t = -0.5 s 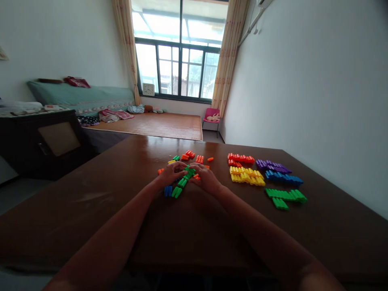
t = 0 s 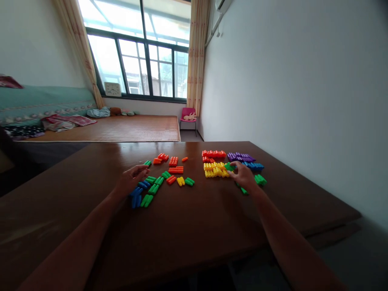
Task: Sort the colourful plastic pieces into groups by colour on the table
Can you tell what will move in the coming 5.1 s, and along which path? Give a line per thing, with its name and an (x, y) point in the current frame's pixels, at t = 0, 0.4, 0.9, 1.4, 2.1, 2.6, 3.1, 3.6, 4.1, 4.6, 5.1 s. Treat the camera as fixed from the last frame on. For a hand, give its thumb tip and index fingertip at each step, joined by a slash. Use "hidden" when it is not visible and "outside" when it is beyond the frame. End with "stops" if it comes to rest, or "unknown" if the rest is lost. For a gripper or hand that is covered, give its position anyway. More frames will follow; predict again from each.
green plastic block: (229, 167) (251, 178) hidden hidden hidden hidden hidden hidden hidden hidden hidden
green plastic block: (166, 175) (166, 175) (166, 175) (163, 176) (181, 196) (236, 172) hidden hidden hidden hidden hidden
green plastic block: (190, 182) (190, 182) (190, 182) (190, 182) (190, 182) (190, 182) (190, 182) (194, 182) (203, 189) (260, 188) hidden
left hand: (149, 172)/(149, 168) (149, 175)/(149, 170) (134, 173)/(136, 169) (136, 179)/(140, 178) (136, 178)/(139, 178) (137, 178)/(139, 177) (136, 178)/(140, 177) (136, 179)/(140, 178) (136, 179)/(139, 177) (137, 179)/(139, 177) (138, 176)/(140, 179)
right hand: (228, 172)/(229, 167) (249, 180)/(253, 178) (214, 175)/(214, 172) (167, 178)/(160, 179) (184, 198)/(180, 194) (233, 180)/(229, 172) (234, 180)/(231, 173) (191, 184)/(195, 181) (203, 193)/(201, 189) (255, 188)/(260, 190) (223, 177)/(223, 177)

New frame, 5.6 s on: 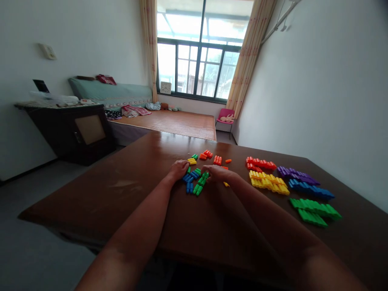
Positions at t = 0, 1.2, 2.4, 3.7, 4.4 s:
green plastic block: (206, 175) (329, 220) hidden hidden hidden
green plastic block: (202, 182) hidden (211, 179) (336, 220) hidden
green plastic block: (198, 171) hidden (200, 163) (295, 207) hidden
left hand: (188, 164)/(190, 165) (211, 172)/(212, 171) (202, 166)/(204, 162) (291, 214)/(289, 204) (185, 160)/(189, 159)
right hand: (209, 180)/(203, 175) (339, 231)/(329, 222) (211, 185)/(209, 176) (340, 224)/(338, 219) (204, 188)/(201, 179)

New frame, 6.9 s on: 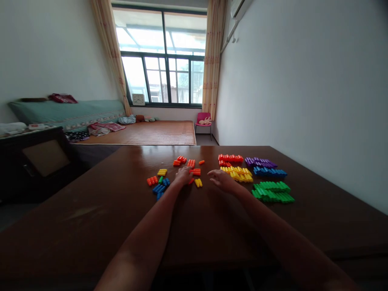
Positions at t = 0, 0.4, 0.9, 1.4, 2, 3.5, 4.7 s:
orange plastic block: (198, 171) (199, 173) (203, 176) (210, 168) (234, 163) hidden hidden
orange plastic block: (192, 171) (192, 174) (190, 174) (192, 168) (219, 160) hidden hidden
orange three-peg block: (191, 163) (191, 163) (191, 163) (191, 163) (191, 163) (191, 164) (209, 163)
left hand: (193, 172)/(194, 168) (195, 177)/(195, 172) (191, 177)/(194, 174) (193, 171)/(195, 168) (219, 162)/(221, 161) (165, 167)/(167, 166) (191, 169)/(192, 164)
right hand: (211, 180)/(208, 176) (203, 177)/(200, 170) (202, 184)/(201, 173) (214, 172)/(209, 166) (235, 166)/(233, 164) (189, 168)/(190, 161) (212, 166)/(209, 162)

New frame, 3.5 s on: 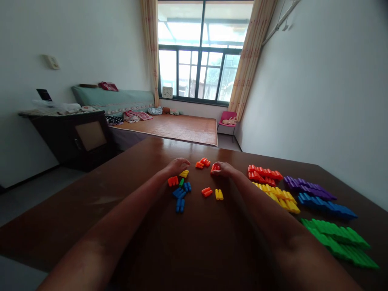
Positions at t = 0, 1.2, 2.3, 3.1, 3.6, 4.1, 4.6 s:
orange three-peg block: (216, 168) (240, 173) (277, 172) hidden hidden hidden hidden
orange plastic block: (205, 162) (205, 162) (205, 162) (205, 162) (205, 162) (206, 162) (210, 171)
left hand: (187, 167)/(189, 166) (215, 175)/(217, 169) (274, 176)/(273, 170) (249, 174)/(250, 172) (220, 156)/(222, 154) (201, 170)/(201, 164) (208, 173)/(208, 169)
right hand: (213, 173)/(214, 165) (243, 178)/(239, 172) (277, 167)/(273, 170) (278, 186)/(277, 182) (264, 175)/(261, 173) (207, 166)/(206, 159) (214, 175)/(211, 171)

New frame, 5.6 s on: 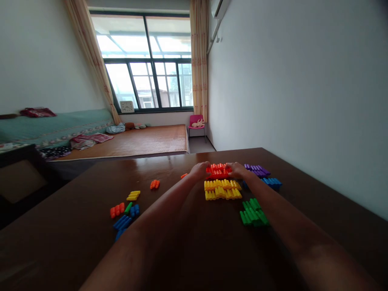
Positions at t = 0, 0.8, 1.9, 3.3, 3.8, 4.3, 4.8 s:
orange plastic block: (155, 184) (155, 184) (165, 190) (219, 168) hidden hidden hidden
orange four-peg block: (117, 210) hidden (120, 215) (206, 161) (211, 165) hidden hidden
left hand: (209, 174)/(209, 168) (154, 173)/(156, 169) (113, 224)/(123, 206) (205, 165)/(206, 160) (209, 168)/(210, 163) (186, 172)/(190, 169) (149, 183)/(153, 181)
right hand: (230, 174)/(226, 170) (203, 175)/(201, 173) (166, 192)/(163, 183) (224, 171)/(218, 168) (225, 161)/(221, 160) (217, 164)/(217, 162) (220, 163)/(221, 163)

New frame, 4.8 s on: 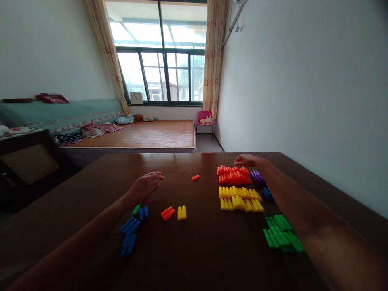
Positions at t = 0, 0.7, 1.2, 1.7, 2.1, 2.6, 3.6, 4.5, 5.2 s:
orange single-peg piece: (196, 178) (188, 184) (195, 194) (255, 173) (246, 171) (244, 170) hidden hidden hidden
orange two-peg block: (168, 213) (168, 213) (167, 214) (205, 181) (227, 171) (232, 171) hidden hidden hidden
yellow two-peg block: (182, 213) (182, 213) (182, 213) (182, 213) (182, 213) (182, 213) (182, 213) (204, 226) (249, 199)
yellow three-peg block: (142, 195) (142, 195) (142, 195) (142, 195) (142, 195) (142, 195) (142, 195) (150, 193) (226, 200)
left hand: (160, 184)/(164, 181) (146, 198)/(148, 193) (163, 221)/(175, 214) (205, 189)/(209, 180) (227, 178)/(229, 169) (232, 176)/(234, 168) (128, 236)/(138, 220) (151, 196)/(152, 190) (226, 205)/(228, 198)
right hand: (236, 166)/(236, 166) (187, 186)/(186, 185) (196, 201)/(190, 197) (255, 179)/(251, 172) (251, 180)/(241, 173) (253, 177)/(243, 172) (188, 213)/(184, 205) (207, 233)/(201, 219) (247, 204)/(246, 196)

